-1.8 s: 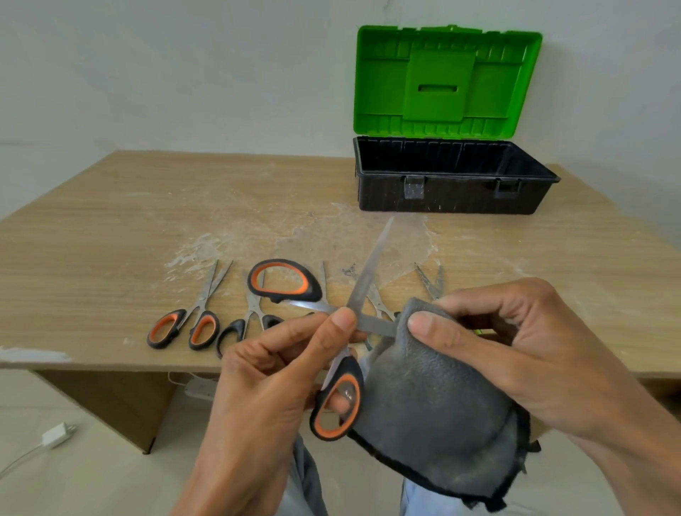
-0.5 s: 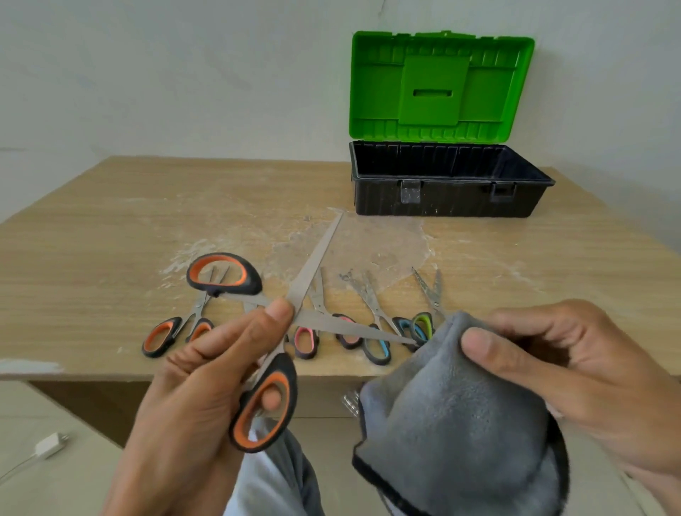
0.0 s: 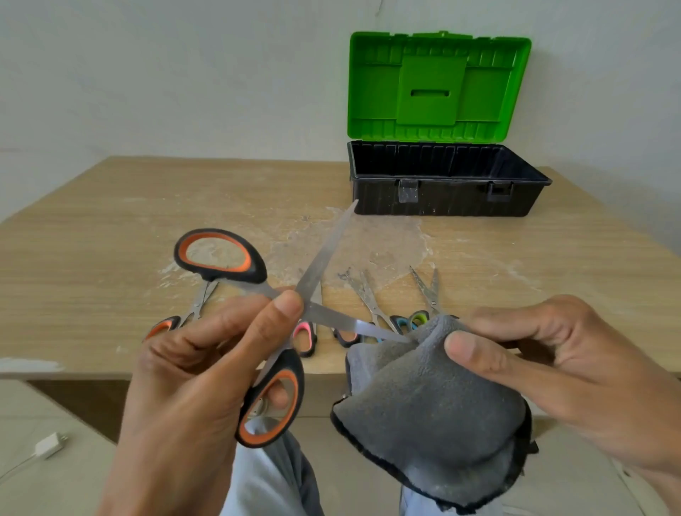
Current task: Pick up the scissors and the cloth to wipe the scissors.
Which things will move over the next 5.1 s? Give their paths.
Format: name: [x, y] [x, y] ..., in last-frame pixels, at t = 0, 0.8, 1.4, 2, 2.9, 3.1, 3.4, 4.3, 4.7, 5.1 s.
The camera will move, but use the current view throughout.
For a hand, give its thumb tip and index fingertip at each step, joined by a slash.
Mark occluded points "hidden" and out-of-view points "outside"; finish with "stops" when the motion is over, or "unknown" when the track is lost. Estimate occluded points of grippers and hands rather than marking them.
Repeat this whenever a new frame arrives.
black and orange scissors: [297, 306] [331, 317] [307, 317] [352, 343] [355, 350] [361, 353] [364, 359] [364, 361] [366, 368] [375, 374]
gray cloth with black trim: [436, 415] [458, 430] [469, 356] [469, 383] [467, 424] [471, 426] [459, 424] [467, 425] [447, 417] [436, 425]
left hand: [295, 304]/[307, 306] [335, 322]/[341, 325] [308, 316]/[319, 317] [367, 347]/[380, 333] [366, 352]/[381, 343] [376, 364]/[388, 348] [373, 376]/[383, 349] [377, 377]/[375, 359] [382, 389]/[381, 364] [398, 396]/[397, 379]
right hand: [460, 333]/[431, 361] [455, 336]/[429, 357] [517, 291]/[473, 280] [479, 312]/[434, 322] [421, 344]/[387, 349] [419, 342]/[387, 349] [408, 346]/[380, 343] [413, 347]/[398, 353] [405, 352]/[388, 353] [401, 365]/[380, 369]

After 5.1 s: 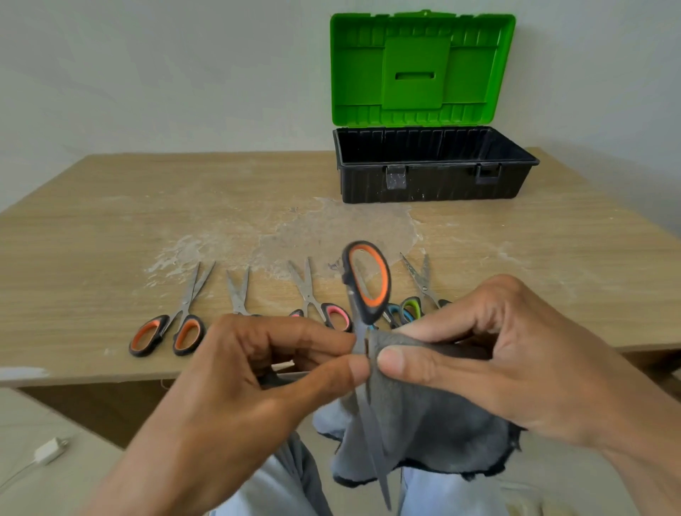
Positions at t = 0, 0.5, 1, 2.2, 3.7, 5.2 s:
black and orange scissors: [361, 362] [354, 357] [318, 350] [348, 361] [335, 351] [292, 249]
gray cloth with black trim: [424, 410] [437, 412] [463, 403] [434, 413] [436, 413] [441, 393]
left hand: [385, 383]/[384, 366] [380, 367]/[364, 359] [338, 388]/[328, 351] [371, 370]/[360, 362] [346, 376]/[339, 364] [294, 248]/[297, 238]
right hand: [387, 351]/[367, 357] [410, 335]/[385, 341] [443, 314]/[418, 322] [400, 340]/[381, 339] [399, 321]/[393, 341] [449, 320]/[412, 318]

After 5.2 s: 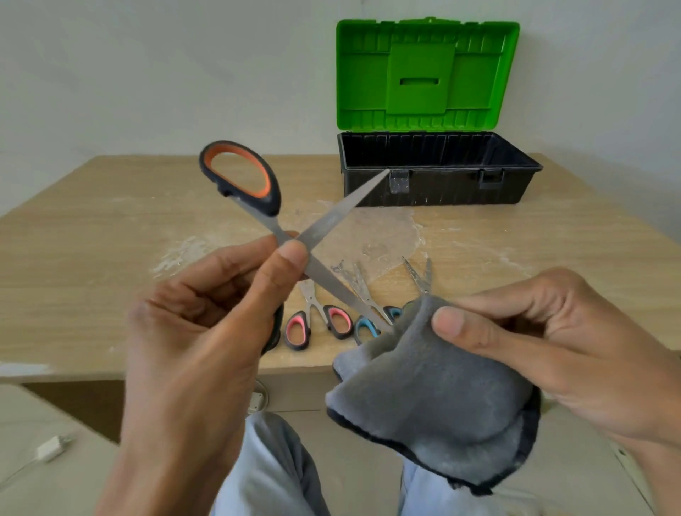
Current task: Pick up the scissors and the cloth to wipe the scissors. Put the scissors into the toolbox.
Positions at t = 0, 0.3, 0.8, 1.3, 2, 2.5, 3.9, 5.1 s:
black and orange scissors: [297, 250] [336, 261] [312, 222] [416, 228] [448, 206] [496, 155] hidden hidden
gray cloth with black trim: [442, 396] [414, 399] [585, 340] [527, 318] [533, 326] stops
left hand: [299, 250]/[301, 240] [334, 259]/[334, 248] [312, 220]/[314, 224] [426, 225]/[420, 234] [437, 190]/[433, 200] [474, 181]/[469, 192] [426, 159]/[396, 172] [423, 303]/[407, 286]
right hand: [450, 323]/[414, 320] [417, 328]/[383, 322] [568, 238]/[541, 235] [485, 257]/[487, 254] [467, 237]/[459, 241] [503, 175]/[495, 182] [501, 164]/[505, 155] [442, 311]/[455, 290]

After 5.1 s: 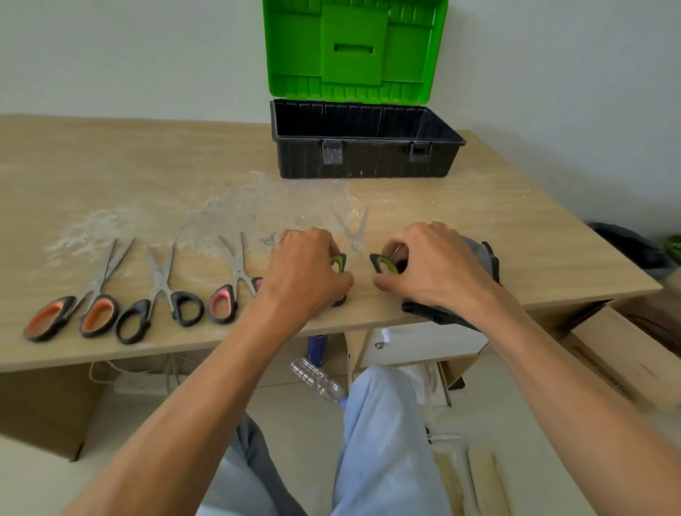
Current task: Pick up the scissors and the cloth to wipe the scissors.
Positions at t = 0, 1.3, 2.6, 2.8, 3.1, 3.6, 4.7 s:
gray cloth with black trim: [468, 289] [455, 287] [387, 219] [343, 280] [322, 337] [367, 356] [355, 372]
black and green scissors: [358, 246] [258, 251] [256, 252] [248, 253] [243, 275] [270, 294] [283, 301]
left hand: [350, 271]/[336, 255] [255, 249]/[263, 254] [242, 236]/[268, 251] [232, 239]/[258, 252] [223, 258]/[249, 274] [260, 293]/[279, 296] [284, 311]/[285, 306]
right hand: [368, 278]/[382, 258] [417, 247]/[425, 251] [341, 132]/[396, 199] [289, 233]/[285, 260] [282, 343]/[252, 275] [335, 280]/[316, 277] [330, 297]/[313, 289]

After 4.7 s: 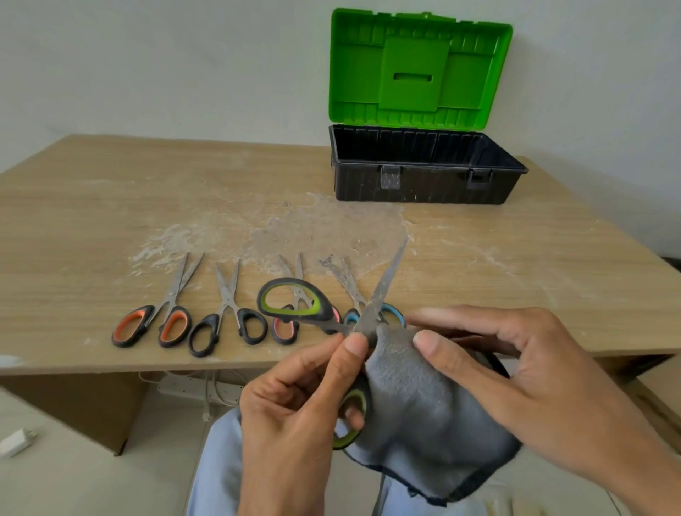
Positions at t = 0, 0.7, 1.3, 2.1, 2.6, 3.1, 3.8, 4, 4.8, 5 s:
gray cloth with black trim: [434, 415] [414, 406] [421, 412] [445, 433] [444, 425] [439, 436] [433, 443] [435, 427] [429, 422] [435, 430]
black and green scissors: [361, 333] [346, 335] [356, 340] [373, 345] [362, 339] [350, 342] [348, 340] [350, 338] stops
left hand: [370, 347]/[370, 341] [352, 350]/[352, 344] [362, 352]/[364, 348] [381, 362]/[381, 364] [362, 348]/[372, 349] [352, 345]/[352, 339] [347, 342]/[356, 343] [357, 338]/[365, 339] [360, 341]/[364, 342] [357, 336]/[365, 338]
right hand: [423, 338]/[397, 325] [420, 353]/[405, 326] [416, 383]/[397, 340] [401, 346]/[379, 350] [435, 333]/[410, 355] [414, 343]/[386, 361] [408, 348]/[394, 377] [427, 340]/[427, 389] [411, 360]/[421, 392] [425, 348]/[403, 381]

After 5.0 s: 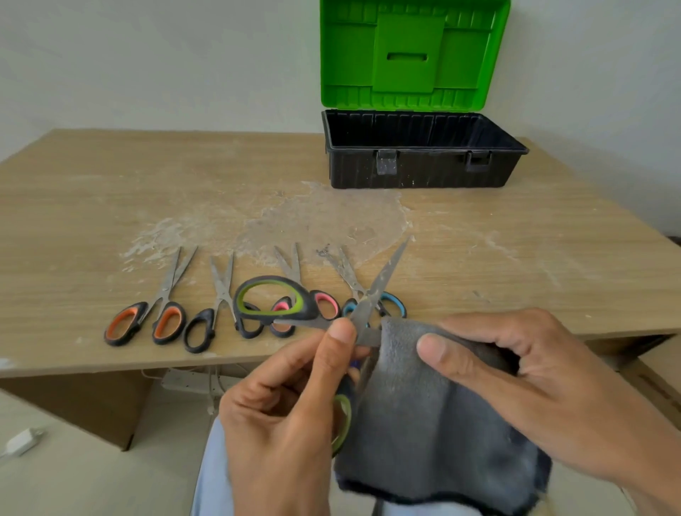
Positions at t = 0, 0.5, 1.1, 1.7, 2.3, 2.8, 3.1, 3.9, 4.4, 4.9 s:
gray cloth with black trim: [438, 422] [443, 390] [424, 410] [423, 410] [438, 412] [432, 424] [433, 406] [446, 398] [435, 391] [431, 399]
black and green scissors: [351, 329] [351, 327] [359, 332] [350, 340] [345, 339] [335, 337] [326, 332] [363, 323] stops
left hand: [354, 327]/[362, 329] [355, 326]/[361, 329] [362, 331]/[367, 334] [357, 336]/[365, 345] [343, 340]/[356, 340] [328, 335]/[343, 334] [322, 329]/[336, 326] [364, 327]/[369, 325] [365, 322]/[370, 322] [356, 318]/[358, 315]
right hand: [426, 337]/[404, 371] [442, 323]/[416, 355] [394, 353]/[404, 387] [401, 342]/[479, 390] [418, 350]/[491, 401] [414, 348]/[475, 403] [426, 341]/[444, 372] [437, 332]/[468, 374] [395, 333]/[469, 395] [405, 333]/[466, 390]

